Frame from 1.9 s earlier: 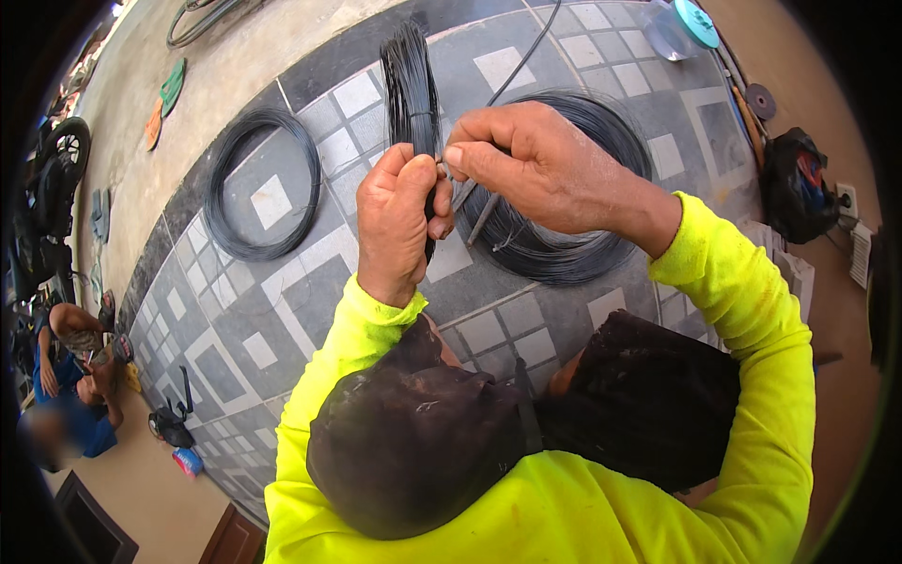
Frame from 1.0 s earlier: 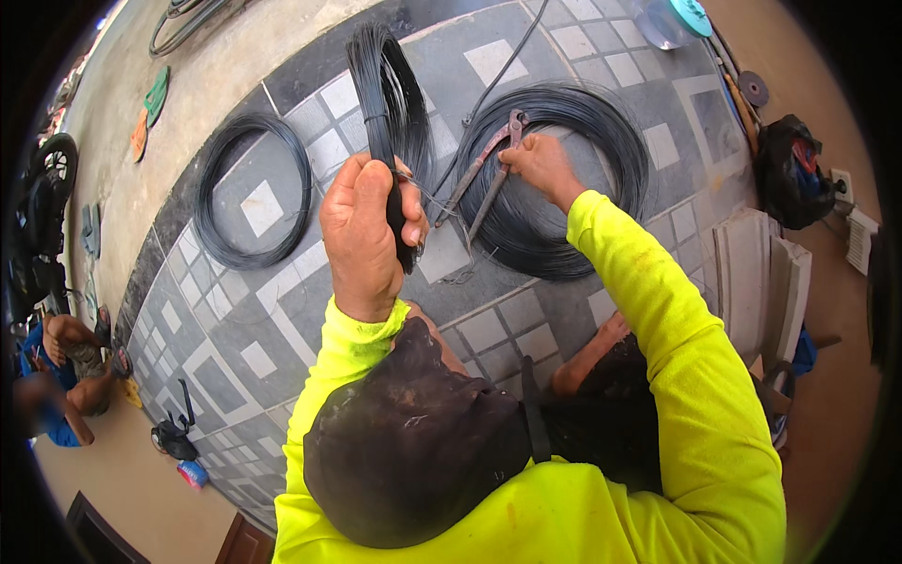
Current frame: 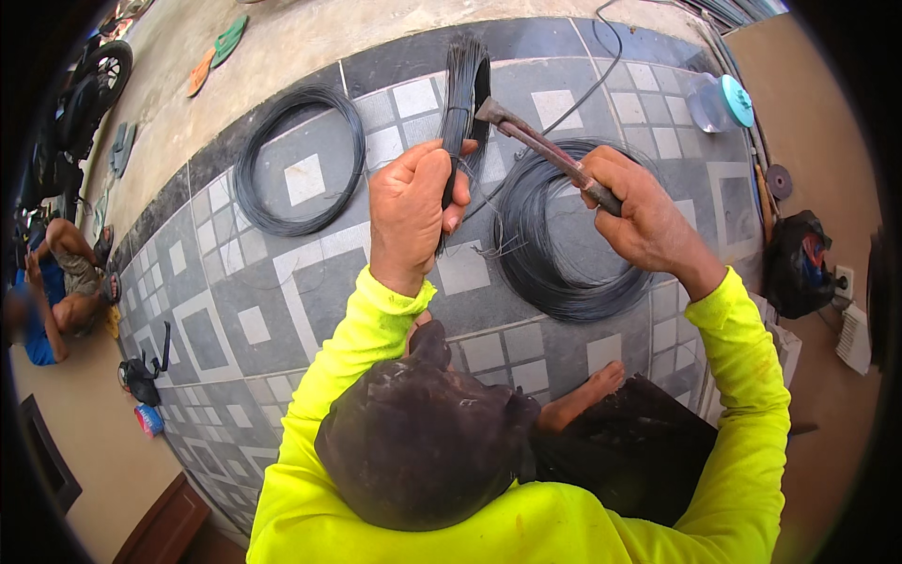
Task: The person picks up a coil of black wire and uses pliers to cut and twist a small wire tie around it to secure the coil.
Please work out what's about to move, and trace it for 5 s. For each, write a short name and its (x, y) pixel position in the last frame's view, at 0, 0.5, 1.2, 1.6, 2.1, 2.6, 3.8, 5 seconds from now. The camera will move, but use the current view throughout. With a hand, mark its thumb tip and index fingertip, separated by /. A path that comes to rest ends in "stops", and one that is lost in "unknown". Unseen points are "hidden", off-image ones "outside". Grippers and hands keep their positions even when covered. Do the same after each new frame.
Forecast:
rusty red pincer pliers: (547, 151) (540, 181) (545, 190) (516, 233) (506, 219) (543, 195) (516, 235) (536, 185)
left hand: (443, 152)/(470, 152) (447, 155)/(476, 150) (453, 156)/(482, 152) (432, 156)/(462, 156) (415, 154)/(445, 156) (441, 166)/(457, 166) (430, 167)/(437, 176) (424, 160)/(434, 170)
right hand: (606, 210)/(583, 186) (623, 233)/(580, 206) (623, 231)/(593, 200) (528, 290)/(532, 273) (534, 290)/(534, 257) (610, 242)/(606, 179) (563, 301)/(552, 263) (605, 228)/(601, 168)

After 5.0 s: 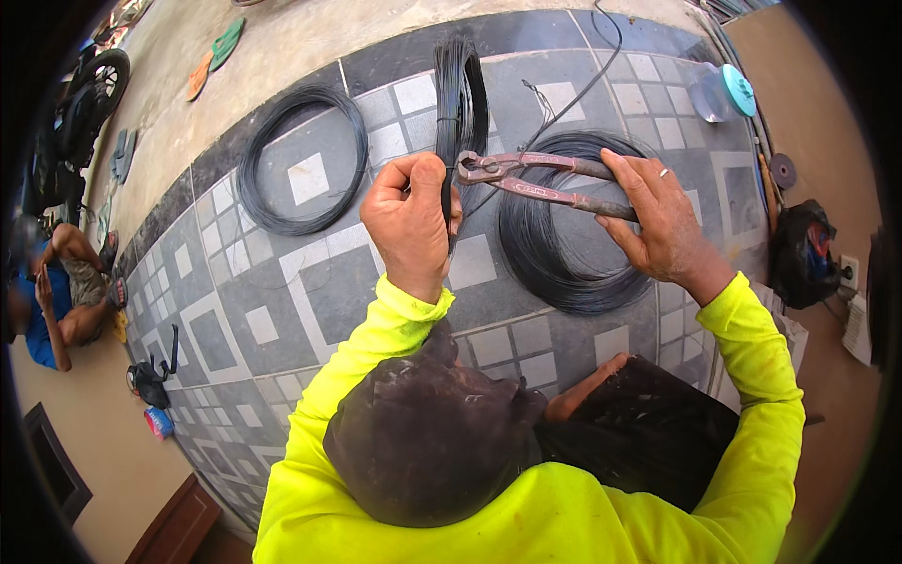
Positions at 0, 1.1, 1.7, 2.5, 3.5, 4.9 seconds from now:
small tied coil of black wire: (457, 138) (446, 140) (449, 145) (373, 25) (400, 102) (400, 102)
rusty red pincer pliers: (543, 179) (549, 238) (557, 237) (700, 295) (693, 324) (693, 324)
left hand: (431, 156)/(441, 165) (454, 155)/(464, 167) (436, 157)/(467, 163) (359, 38)/(353, 24) (636, 256)/(614, 237) (634, 214)/(626, 222)
right hand: (612, 221)/(607, 161) (591, 319)/(582, 293) (618, 284)/(592, 252) (689, 331)/(699, 331) (639, 283)/(639, 275) (633, 273)/(639, 278)

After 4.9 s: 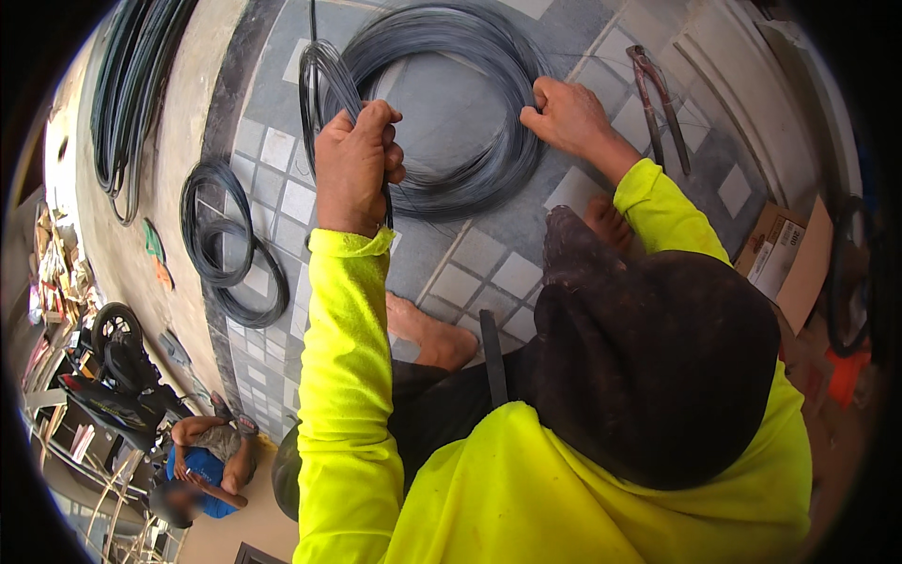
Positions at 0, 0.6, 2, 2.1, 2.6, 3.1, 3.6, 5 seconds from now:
loose coil of black wire: (345, 130) (388, 143) (412, 135) (412, 133) (407, 139) (400, 149) (399, 153) (344, 190)
left hand: (387, 100)/(394, 113) (463, 99)/(474, 102) (496, 92)/(480, 102) (493, 95)/(485, 99) (471, 89)/(457, 100) (467, 94)/(454, 93) (457, 96)/(448, 102) (324, 123)/(333, 142)
right hand: (527, 109)/(546, 104) (513, 115)/(528, 111) (519, 125)/(510, 115) (526, 116)/(519, 107) (504, 123)/(502, 110) (502, 133)/(492, 129) (504, 140)/(512, 125) (480, 121)/(480, 108)

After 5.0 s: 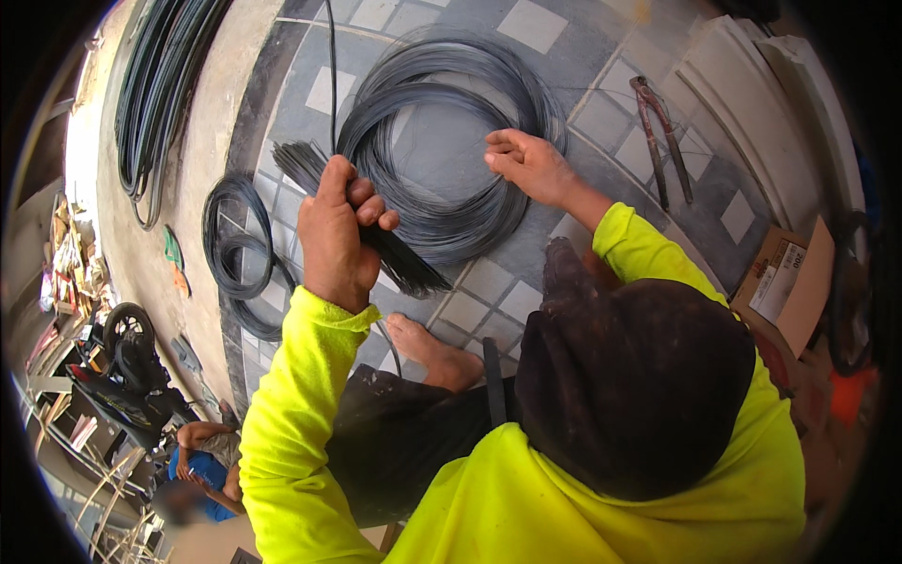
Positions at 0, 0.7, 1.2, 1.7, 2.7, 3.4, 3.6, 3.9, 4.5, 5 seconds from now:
loose coil of black wire: (361, 219) (313, 251) (266, 283) (200, 368) (228, 311) (212, 353) (230, 332) (228, 324) (205, 387) (186, 421)
left hand: (344, 156)/(352, 174) (277, 228)/(289, 242) (199, 297)/(209, 301) (133, 408)/(142, 395) (124, 346)/(133, 324) (142, 382)/(147, 361) (171, 332)/(184, 318) (145, 351)/(163, 327) (127, 438)/(127, 429) (140, 498)/(149, 502)
right hand: (490, 154)/(490, 140) (451, 121)/(450, 87) (516, 108)/(519, 88) (506, 109)/(522, 71) (116, 350)/(136, 309) (285, 156)/(297, 129) (163, 269)/(164, 254) (141, 259)/(148, 254) (462, 117)/(460, 88) (365, 48)/(373, 41)

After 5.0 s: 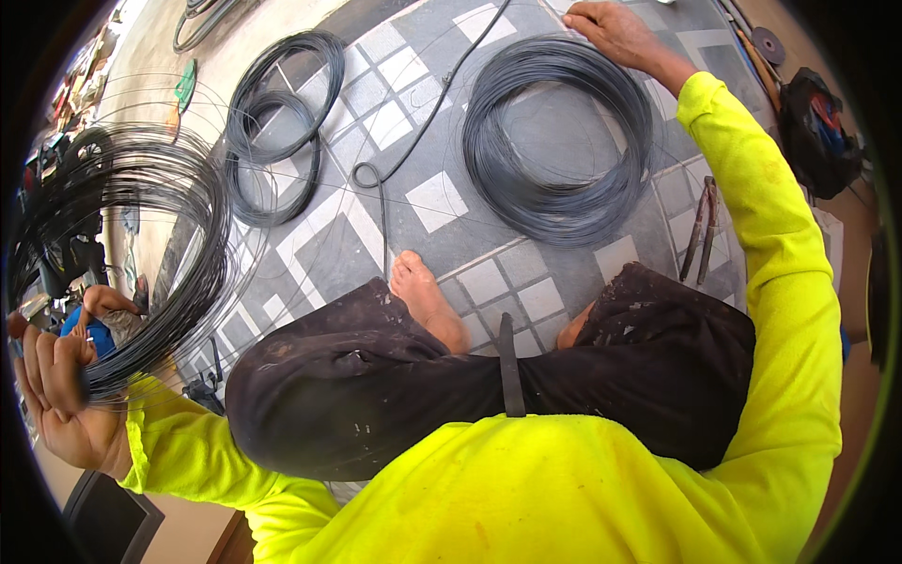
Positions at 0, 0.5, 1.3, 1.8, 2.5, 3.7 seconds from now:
loose coil of black wire: (127, 254) (283, 145) (199, 166) (169, 196) (169, 203) (181, 165)
right hand: (571, 22)/(573, 22) outside/(344, 22) (539, 103)/(536, 63) (469, 104)/(429, 50) (455, 244)/(462, 234) (688, 257)/(704, 255)

